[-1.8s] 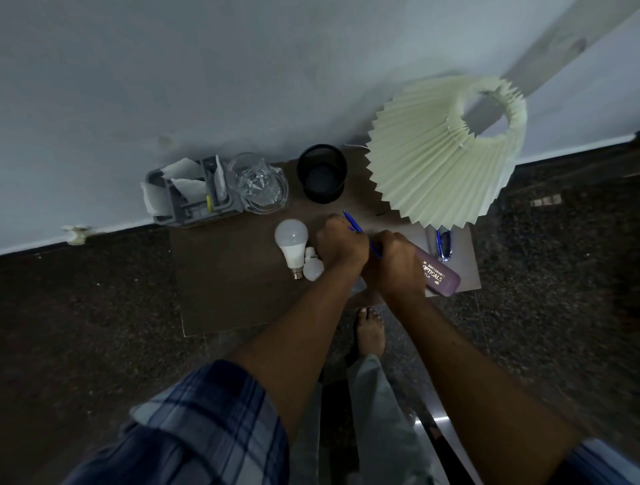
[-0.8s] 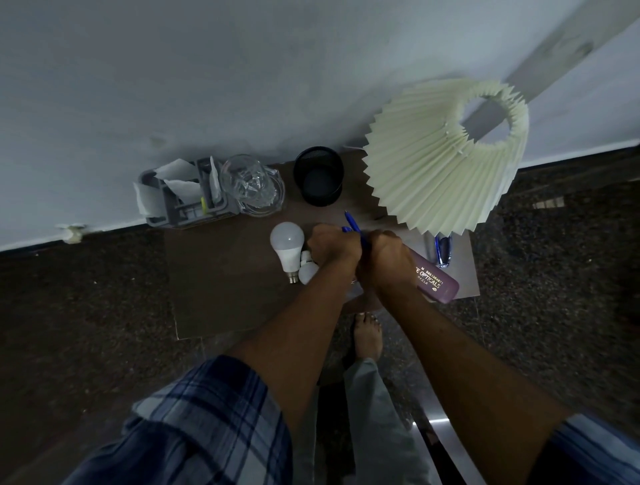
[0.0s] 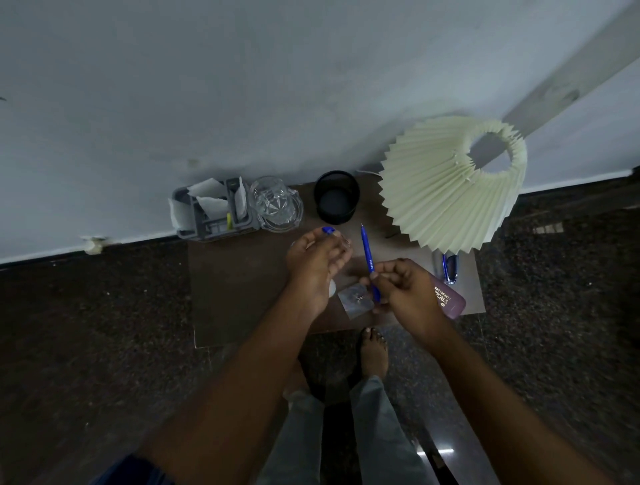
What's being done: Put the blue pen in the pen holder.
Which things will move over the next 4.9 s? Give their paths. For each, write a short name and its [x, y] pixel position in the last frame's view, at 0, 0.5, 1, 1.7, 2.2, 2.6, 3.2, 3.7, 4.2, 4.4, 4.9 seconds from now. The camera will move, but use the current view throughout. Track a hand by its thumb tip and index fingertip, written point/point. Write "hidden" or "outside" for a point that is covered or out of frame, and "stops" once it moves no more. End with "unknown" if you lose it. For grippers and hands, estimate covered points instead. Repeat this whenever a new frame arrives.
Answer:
blue pen: [370, 263] [367, 276] [363, 273] [378, 282] [373, 284] [369, 278] [337, 196] [333, 174] [333, 189] [333, 189] [335, 184]
blue pen cap: [328, 230] [327, 218] [324, 217] [360, 244] [361, 252] [354, 246] [331, 154] [330, 145] [331, 167] [328, 166] [334, 166]
left hand: [342, 239]/[334, 234] [337, 226]/[330, 219] [335, 225]/[326, 218] [361, 250]/[359, 240] [360, 261]/[363, 252] [354, 253]/[358, 241] [327, 169]/[328, 156] [322, 155]/[324, 146] [324, 171]/[327, 166] [321, 176]/[324, 164] [321, 201]/[325, 194]
right hand: [374, 276]/[372, 273] [378, 289]/[371, 286] [374, 288]/[367, 285] [370, 251]/[358, 269] [359, 235]/[350, 282] [352, 230]/[353, 263] [336, 179]/[329, 168] [333, 160]/[330, 151] [334, 178]/[333, 176] [334, 176]/[337, 172] [330, 199]/[331, 191]

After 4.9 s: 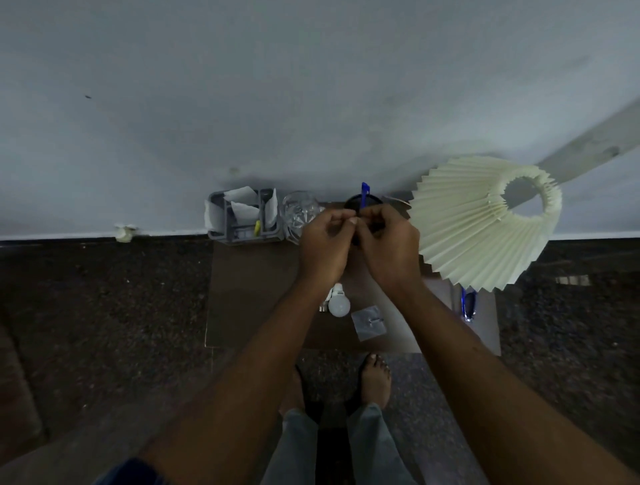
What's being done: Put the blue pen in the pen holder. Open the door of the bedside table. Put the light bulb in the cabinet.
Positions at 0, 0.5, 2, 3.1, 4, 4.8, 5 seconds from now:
brown cabinet door: hidden hidden [284, 337] [275, 360] [221, 376] [209, 351] [209, 351]
brown cabinet door: hidden hidden [422, 355] [414, 408] [475, 415] [484, 402] [484, 402]
left hand: [350, 222]/[354, 216] [350, 293]/[357, 292] [325, 353]/[332, 370] [313, 413]/[309, 417] [193, 478]/[196, 467] [260, 379]/[266, 386] [291, 339]/[295, 340]
right hand: [359, 221]/[361, 213] [365, 291]/[364, 286] [367, 363]/[361, 367] [377, 407]/[379, 427] [467, 481]/[475, 468] [381, 397]/[394, 382] [339, 359]/[351, 351]

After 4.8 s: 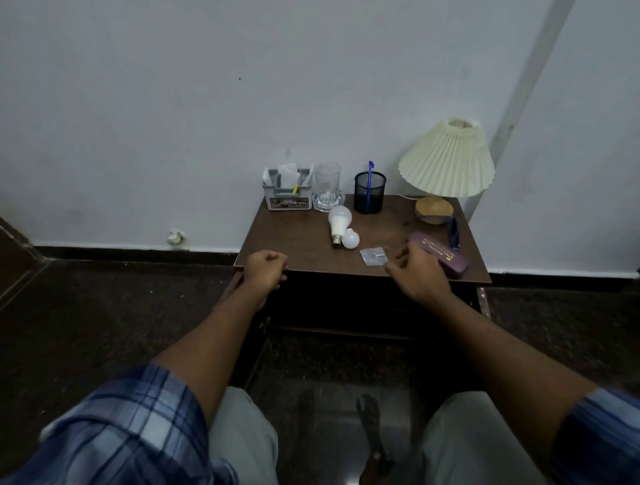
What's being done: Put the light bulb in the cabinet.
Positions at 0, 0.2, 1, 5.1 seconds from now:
left hand: [284, 258]/[289, 262] [313, 237]/[316, 237] [339, 230]/[329, 222] [302, 291]/[304, 291]
right hand: [385, 263]/[396, 261] [351, 241]/[360, 237] [334, 211]/[345, 207] [316, 291]/[317, 292]

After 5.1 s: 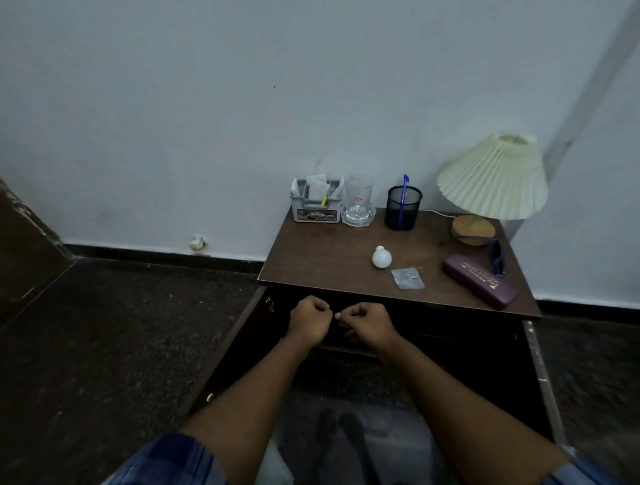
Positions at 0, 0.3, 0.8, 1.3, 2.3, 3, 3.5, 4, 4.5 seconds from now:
small white light bulb: [381, 258] [381, 258] [381, 258] [385, 258] [370, 270] [351, 322] [338, 301] hidden hidden
left hand: [329, 312]/[330, 312] [351, 292]/[358, 288] [366, 249]/[369, 243] [377, 253]/[378, 249] [355, 270]/[355, 270] [333, 320]/[332, 321] [332, 307]/[329, 307] [329, 302]/[325, 302] [332, 297]/[326, 297]
right hand: [345, 315]/[345, 316] [376, 296]/[378, 296] [380, 254]/[393, 250] [382, 256]/[388, 254] [378, 268]/[381, 263] [354, 323]/[360, 318] [342, 305]/[347, 308] [334, 295]/[337, 288] [336, 292]/[337, 287]

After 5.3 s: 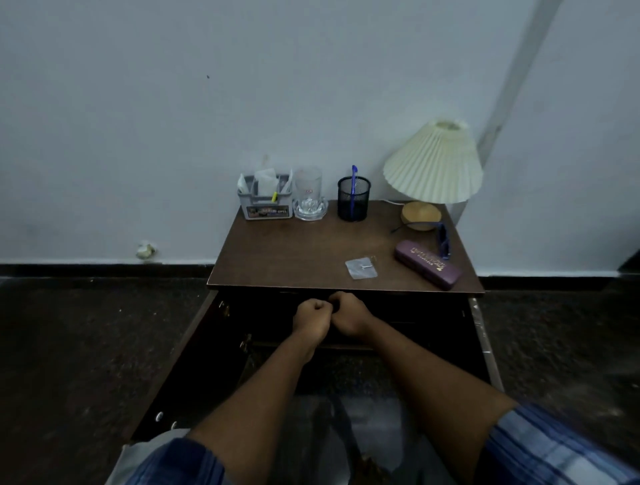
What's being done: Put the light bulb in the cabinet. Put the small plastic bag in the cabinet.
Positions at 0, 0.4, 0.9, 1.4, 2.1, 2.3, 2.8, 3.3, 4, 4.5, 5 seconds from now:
small clear plastic bag: [361, 268] [361, 268] [361, 268] [361, 268] [358, 264] [359, 262] [358, 272] [362, 308] [362, 330] [356, 314] hidden
left hand: [327, 305]/[334, 311] [346, 299]/[352, 304] [341, 278]/[349, 277] [345, 274]/[348, 271] [365, 266]/[346, 258] [361, 268]/[346, 254] [347, 280]/[345, 265] [347, 309]/[353, 300] [348, 330]/[349, 331] [343, 312]/[344, 311] [337, 306]/[338, 299]
right hand: [325, 313]/[327, 310] [353, 308]/[356, 297] [375, 272]/[377, 268] [373, 267]/[381, 260] [366, 266]/[371, 261] [364, 267]/[371, 262] [368, 268]/[370, 267] [374, 305]/[372, 307] [374, 332]/[375, 331] [363, 317]/[369, 313] [365, 306]/[371, 306]

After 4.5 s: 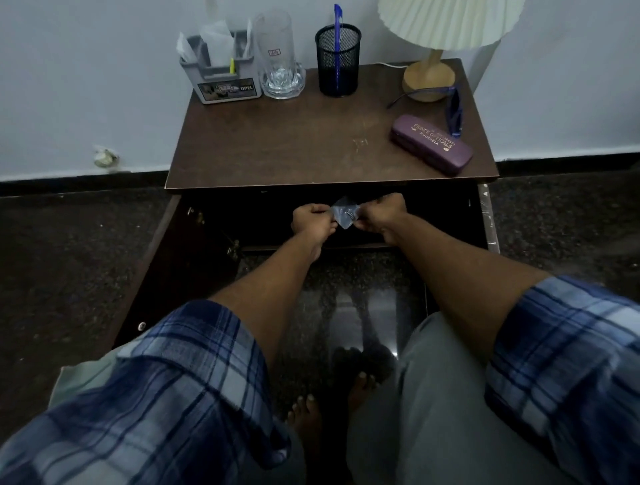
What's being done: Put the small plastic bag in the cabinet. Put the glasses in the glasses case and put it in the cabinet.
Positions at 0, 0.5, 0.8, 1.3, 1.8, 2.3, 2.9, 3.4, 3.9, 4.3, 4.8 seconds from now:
blue-framed glasses: [454, 110] [454, 110] [454, 110] [454, 110] [454, 110] [454, 110] [454, 104] [465, 93] [412, 90] [360, 105] [357, 119]
left hand: [330, 212]/[331, 211] [325, 206]/[326, 198] [327, 202]/[328, 203] [331, 199]/[329, 201] [370, 204]/[375, 209] [404, 150]/[417, 145] [392, 122]/[396, 108] [349, 126]/[348, 116] [332, 116]/[330, 100] [298, 84]/[297, 67] [337, 110]/[344, 93]
right hand: [353, 215]/[359, 210] [357, 203]/[365, 203] [353, 203]/[356, 202] [352, 201]/[358, 206] [367, 204]/[377, 217] [446, 142]/[443, 144] [453, 122]/[463, 117] [466, 99]/[470, 106] [439, 96]/[440, 97] [397, 96]/[398, 98] [390, 99]/[389, 103]

